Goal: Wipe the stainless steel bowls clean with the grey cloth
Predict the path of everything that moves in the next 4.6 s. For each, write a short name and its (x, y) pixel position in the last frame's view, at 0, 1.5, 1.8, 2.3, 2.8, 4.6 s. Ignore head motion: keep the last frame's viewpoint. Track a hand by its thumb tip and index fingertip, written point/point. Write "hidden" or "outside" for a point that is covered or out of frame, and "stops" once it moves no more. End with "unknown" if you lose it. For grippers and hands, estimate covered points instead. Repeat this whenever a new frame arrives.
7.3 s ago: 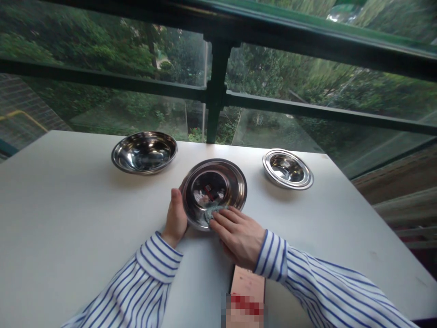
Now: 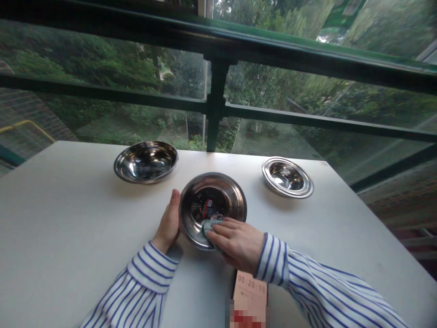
grey cloth: (210, 227) (204, 222) (190, 223) (192, 223) (184, 220) (191, 223)
right hand: (222, 252)/(206, 238) (211, 248)/(199, 234) (201, 246)/(190, 230) (202, 246)/(193, 235) (190, 245)/(181, 225) (190, 248)/(185, 224)

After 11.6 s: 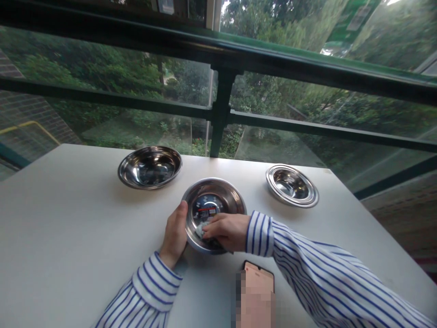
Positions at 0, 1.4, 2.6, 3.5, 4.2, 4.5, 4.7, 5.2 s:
grey cloth: (202, 230) (206, 229) (220, 220) (219, 214) (215, 207) (217, 207) (208, 199) (199, 210)
left hand: (184, 202)/(197, 198) (184, 200)/(198, 198) (191, 200)/(203, 201) stops
right hand: (217, 235)/(203, 242) (218, 238)/(207, 246) (229, 230)/(226, 235) (223, 225)/(222, 225) (221, 215)/(219, 216) (221, 217)/(220, 215) (209, 211)/(205, 208) (203, 218)/(196, 215)

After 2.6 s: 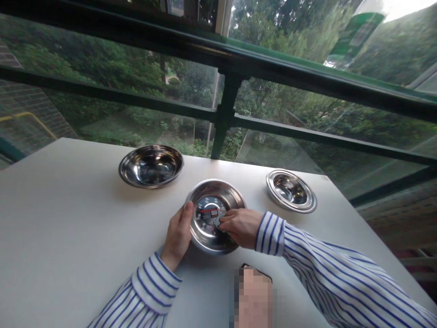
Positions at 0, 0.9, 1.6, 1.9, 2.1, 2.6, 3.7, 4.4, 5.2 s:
grey cloth: (218, 222) (218, 216) (214, 209) (215, 208) (207, 200) (198, 211) (196, 206) (218, 225) (197, 219)
right hand: (228, 232)/(224, 237) (221, 227)/(221, 227) (220, 217)/(218, 218) (220, 218)/(219, 217) (208, 212)/(204, 209) (202, 220)/(194, 216) (197, 220)/(194, 215) (227, 229)/(219, 234) unknown

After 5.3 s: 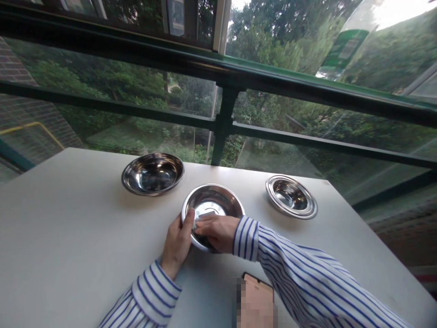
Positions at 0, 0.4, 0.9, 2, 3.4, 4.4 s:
grey cloth: (195, 225) (216, 229) (214, 227) (202, 232) (197, 226) hidden
right hand: (210, 239)/(199, 244) (224, 239)/(219, 245) (223, 237)/(218, 242) (213, 242)/(209, 247) (208, 239)/(198, 243) unknown

